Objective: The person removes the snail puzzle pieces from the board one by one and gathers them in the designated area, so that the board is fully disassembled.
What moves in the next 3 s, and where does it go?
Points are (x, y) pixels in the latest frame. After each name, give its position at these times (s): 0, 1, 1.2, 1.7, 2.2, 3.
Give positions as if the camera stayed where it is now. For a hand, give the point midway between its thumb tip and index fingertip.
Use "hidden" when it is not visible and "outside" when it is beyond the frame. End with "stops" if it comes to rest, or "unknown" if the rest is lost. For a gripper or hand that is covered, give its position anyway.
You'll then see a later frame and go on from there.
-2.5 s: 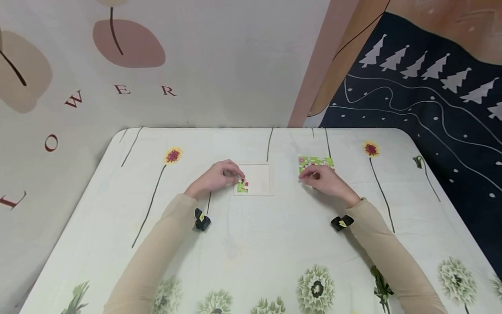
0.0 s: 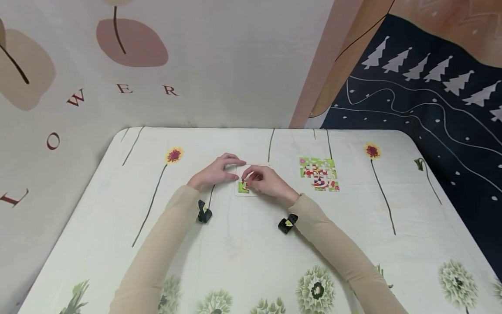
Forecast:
green corner puzzle piece: (244, 187) (271, 184) (280, 182) (294, 181) (304, 182) (307, 184)
right hand: (240, 182) (266, 177) (276, 175) (290, 174) (299, 177) (301, 178)

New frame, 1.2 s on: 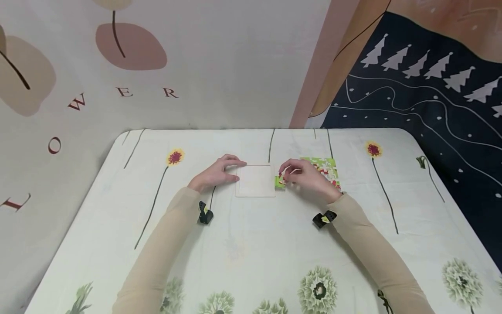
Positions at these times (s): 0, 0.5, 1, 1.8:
green corner puzzle piece: (280, 182) (295, 181) (305, 182) (308, 183)
right hand: (276, 175) (291, 174) (300, 177) (302, 178)

